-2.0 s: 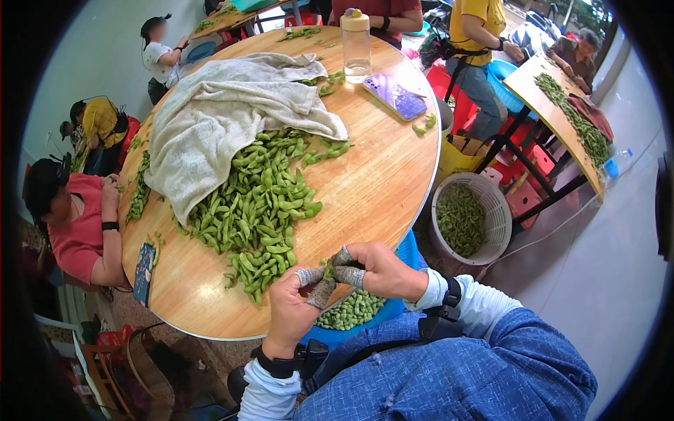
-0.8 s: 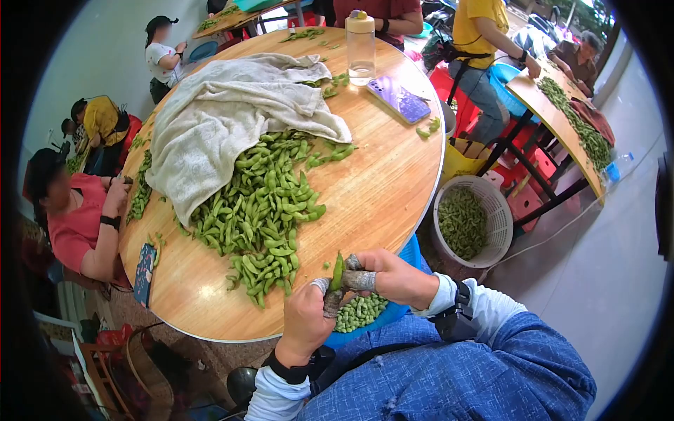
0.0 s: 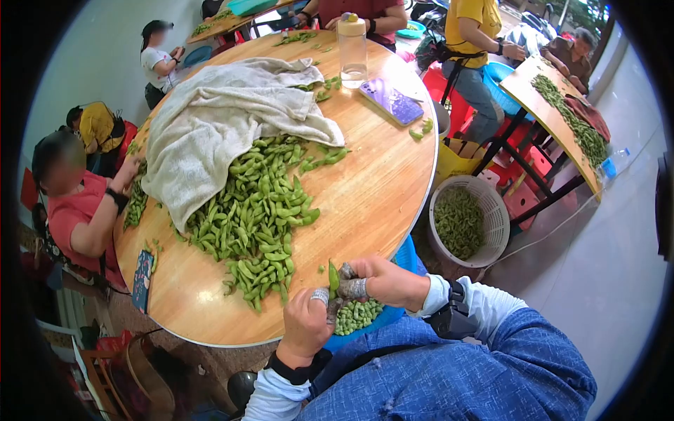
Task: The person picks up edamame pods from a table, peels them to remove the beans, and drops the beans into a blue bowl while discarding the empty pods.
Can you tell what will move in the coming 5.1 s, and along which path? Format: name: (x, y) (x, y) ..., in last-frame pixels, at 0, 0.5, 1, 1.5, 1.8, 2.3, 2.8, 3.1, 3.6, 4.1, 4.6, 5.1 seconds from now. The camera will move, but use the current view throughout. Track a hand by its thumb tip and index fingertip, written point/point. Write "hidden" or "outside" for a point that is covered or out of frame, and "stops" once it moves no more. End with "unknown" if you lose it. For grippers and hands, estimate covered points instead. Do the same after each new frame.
green edamame pod: hidden hidden hidden hidden hidden (343, 283) (335, 283) stops
left hand: (333, 304)/(325, 294) (327, 295)/(320, 289) (321, 284)/(327, 282) (354, 282)/(359, 266) (354, 276)/(352, 272) (338, 287)/(326, 265) (336, 293)/(322, 273) (332, 302)/(324, 288) (334, 297)/(326, 284) (325, 292)/(324, 284) (324, 289)/(330, 282) (335, 300)/(326, 290)
right hand: (340, 289)/(337, 293) (331, 290)/(327, 291) (340, 291)/(334, 283) (427, 223)/(421, 214) (381, 268)/(368, 256) (353, 286)/(348, 290) (339, 289)/(336, 293) (338, 283)/(338, 287) (341, 284)/(336, 284) (343, 293)/(338, 285) (340, 281)/(336, 280) (345, 274)/(336, 274)

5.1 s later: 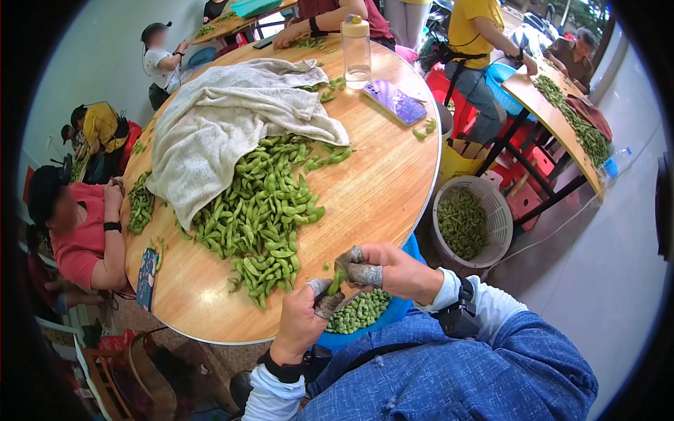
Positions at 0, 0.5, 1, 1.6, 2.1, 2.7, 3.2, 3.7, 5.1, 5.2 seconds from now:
left hand: (340, 296)/(331, 287) (347, 295)/(333, 289) (339, 297)/(330, 294) (342, 301)/(336, 303) (330, 303)/(338, 299) (346, 313)/(345, 303) (234, 270)/(233, 254) (316, 329)/(336, 303) (353, 350)/(348, 351) (352, 352)/(347, 353)
right hand: (351, 269)/(342, 270) (348, 286)/(339, 286) (348, 286)/(344, 287) (345, 295)/(341, 295) (350, 300)/(344, 293) (441, 213)/(433, 212) (349, 273)/(343, 262) (341, 262)/(337, 251) stops

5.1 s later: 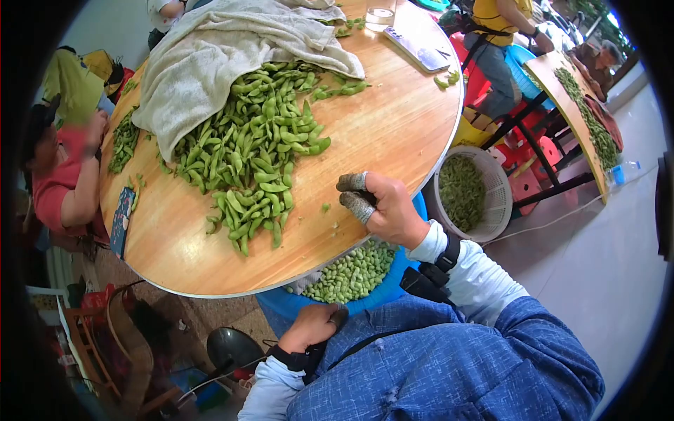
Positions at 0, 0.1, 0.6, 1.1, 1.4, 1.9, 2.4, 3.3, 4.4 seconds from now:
green edamame pod: hidden hidden hidden hidden hidden (317, 276) (339, 279) (335, 274) (332, 277)
left hand: (343, 313)/(338, 314) (343, 316)/(336, 317) (305, 329)/(310, 315) (204, 178)/(193, 177) (185, 192)/(177, 191) (322, 291)/(316, 268) (329, 303)/(325, 290) (322, 288)/(336, 279) (311, 269)/(327, 273)
right hand: (348, 198)/(345, 185) (349, 199)/(346, 186) (347, 203)/(343, 188) (348, 203)/(347, 188) (347, 202)/(346, 188) (338, 273)/(321, 269) (352, 275)/(352, 286) (354, 272)/(341, 272) (348, 286)/(336, 274)

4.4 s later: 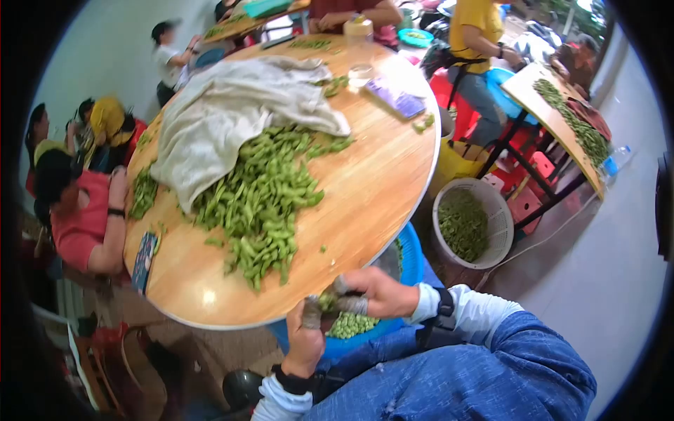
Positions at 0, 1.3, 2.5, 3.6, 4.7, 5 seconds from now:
green edamame pod: (327, 301) (334, 294) (342, 299) (442, 214) hidden hidden
left hand: (310, 296)/(324, 300) (338, 306)/(335, 299) (340, 307)/(346, 298) (288, 272)/(287, 271) (336, 323)/(335, 308) (235, 260)/(230, 250)
right hand: (340, 307)/(330, 298) (340, 295)/(328, 293) (349, 298)/(342, 297) (448, 211)/(444, 215) (412, 247)/(412, 246) (404, 255)/(407, 255)

